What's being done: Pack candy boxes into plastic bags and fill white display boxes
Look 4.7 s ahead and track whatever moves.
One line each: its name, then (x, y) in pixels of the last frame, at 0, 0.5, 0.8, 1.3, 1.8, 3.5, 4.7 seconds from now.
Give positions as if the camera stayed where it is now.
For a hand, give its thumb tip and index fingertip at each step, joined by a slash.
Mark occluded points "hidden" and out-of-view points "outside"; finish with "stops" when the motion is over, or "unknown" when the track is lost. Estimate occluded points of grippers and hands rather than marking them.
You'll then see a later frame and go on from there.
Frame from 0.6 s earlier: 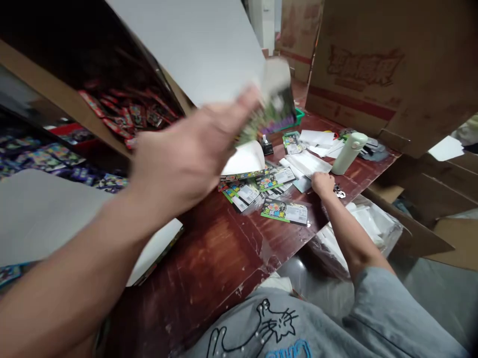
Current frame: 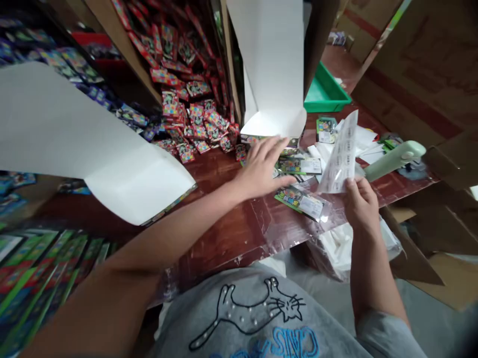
white cardboard display box with printed sides: (273, 117) (268, 128) stops
white sheet of round stickers: (340, 157) (233, 221) (199, 263) (211, 244) (217, 235) (224, 230) (224, 230)
green and black candy box in clear bag: (19, 264) (19, 264) (19, 264) (19, 264) (19, 264) outside (175, 255)
left hand: (295, 186)/(290, 141) (209, 239)/(218, 231) (193, 240)/(193, 232) (190, 226)/(199, 226) (202, 210)/(197, 228) outside (175, 243)/(163, 224)
right hand: (345, 178)/(339, 183) (255, 218)/(260, 218) (223, 252)/(227, 209) (220, 217)/(226, 215) (220, 209)/(231, 212) (205, 206)/(206, 184) (168, 216)/(193, 200)

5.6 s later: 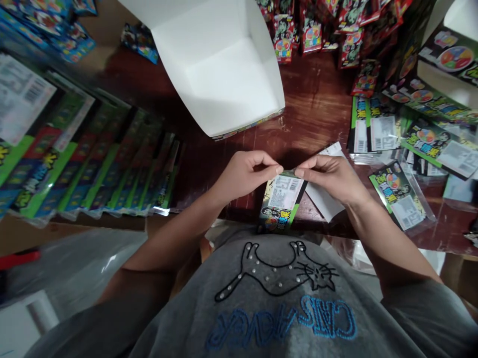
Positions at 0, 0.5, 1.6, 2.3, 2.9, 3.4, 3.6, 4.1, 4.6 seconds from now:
white sheet of round stickers: (326, 195) (326, 195) (326, 195) (326, 195) (343, 174) (317, 198) stops
green and black candy box in clear bag: (282, 201) (304, 210) (305, 202) (303, 200) (279, 156) (294, 194) (289, 201) (277, 205) (283, 208)
left hand: (283, 171)/(280, 173) (321, 187)/(321, 187) (311, 181)/(311, 176) (310, 191)/(303, 180) (251, 175)/(240, 157) (284, 194)/(275, 164) (285, 183)/(270, 156) (269, 181)/(267, 178) (279, 178)/(278, 179)
right hand: (292, 175)/(294, 174) (329, 150)/(317, 149) (335, 178)/(327, 174) (321, 181)/(309, 177) (360, 131)/(361, 134) (304, 177)/(355, 129) (301, 186)/(341, 150) (293, 186)/(311, 143) (292, 180)/(309, 140)

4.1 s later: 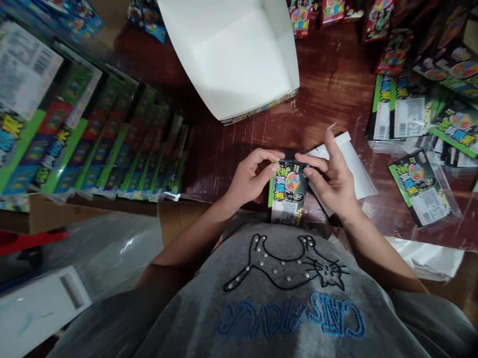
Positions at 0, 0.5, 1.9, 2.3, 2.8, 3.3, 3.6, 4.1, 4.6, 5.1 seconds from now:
green and black candy box in clear bag: (288, 191) (294, 194) (288, 194) (237, 74) (266, 92) (256, 94) stops
green and black candy box in clear bag: (19, 89) (19, 89) (19, 89) (19, 89) (19, 89) (53, 112) (202, 150) (300, 190) (289, 180) (298, 179)
left hand: (280, 166)/(277, 164) (291, 163)/(290, 164) unknown
right hand: (305, 172)/(328, 126) (305, 164)/(325, 123) (312, 173)/(301, 154) (334, 142)/(335, 120) (311, 151)/(309, 132) (290, 148)/(287, 121) (203, 183)/(209, 134) (314, 175)/(321, 148) (320, 161)/(322, 152) (319, 158)/(318, 140)

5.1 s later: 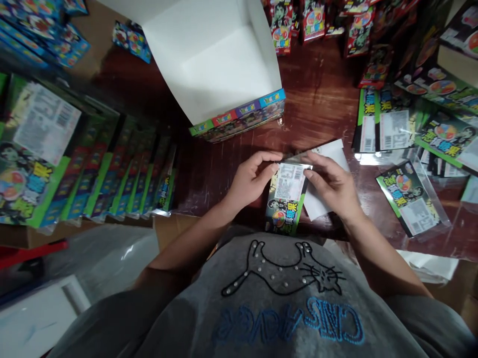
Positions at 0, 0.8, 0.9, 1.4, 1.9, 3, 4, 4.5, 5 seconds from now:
green and black candy box in clear bag: (286, 197) (298, 199) (300, 199) (301, 197) (301, 205) (274, 211) (267, 229) (274, 225) (269, 248)
left hand: (278, 169)/(280, 161) (301, 173)/(299, 170) (303, 171)/(302, 168) (304, 169)/(304, 166) (308, 177)/(305, 172) (269, 192)/(269, 181) (267, 204)/(266, 195) (275, 204)/(276, 196) (286, 258)/(286, 234)
right hand: (305, 176)/(304, 158) (321, 167)/(313, 167) (318, 153)/(308, 148) (324, 158)/(322, 158) (312, 176)/(310, 142) unknown

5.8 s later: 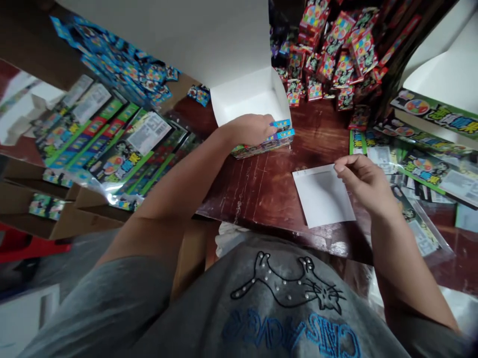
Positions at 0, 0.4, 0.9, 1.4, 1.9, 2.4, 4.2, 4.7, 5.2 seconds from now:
green and black candy box in clear bag: (133, 147) (133, 147) (243, 172) (291, 211) (286, 214) (289, 216) (305, 195) (297, 213) (294, 217)
left hand: (272, 134)/(271, 130) (200, 139)/(166, 100) (247, 200)/(248, 177) (290, 205)/(293, 177) (289, 184)/(286, 186) (295, 192)/(292, 188) (278, 206)/(271, 189) (287, 215)/(289, 185) (288, 198)/(288, 190)

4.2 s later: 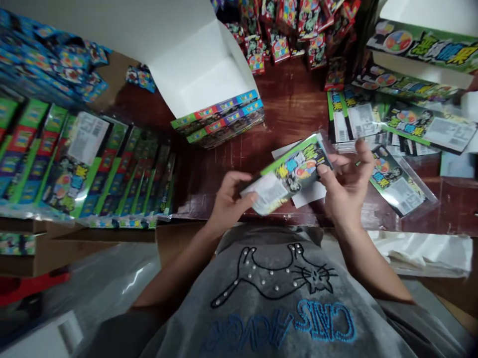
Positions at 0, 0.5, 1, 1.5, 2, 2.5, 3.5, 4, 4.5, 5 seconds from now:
white sheet of round stickers: (305, 184) (305, 184) (305, 184) (305, 184) (305, 184) (305, 184) (305, 184) (302, 168) (305, 161) (302, 175)
green and black candy box in clear bag: (288, 175) (283, 196) (281, 201) (278, 204) (285, 207) (281, 206) outside (219, 98) stops
left hand: (261, 193)/(251, 176) (274, 200)/(271, 168) (272, 182)/(271, 173) (275, 175)/(272, 176) (282, 188)/(280, 185) (283, 203)/(285, 184) (222, 46)/(197, 21) (255, 103)/(246, 99) (297, 143)/(293, 138) (288, 144)/(278, 156)
right hand: (315, 170)/(355, 136) (295, 178)/(317, 139) (292, 179)/(324, 141) (291, 177)/(308, 138) (303, 184)/(303, 177) (293, 185)/(293, 182) (322, 115)/(319, 80) (311, 143)/(308, 140) (321, 154)/(328, 123) (316, 147)/(320, 160)

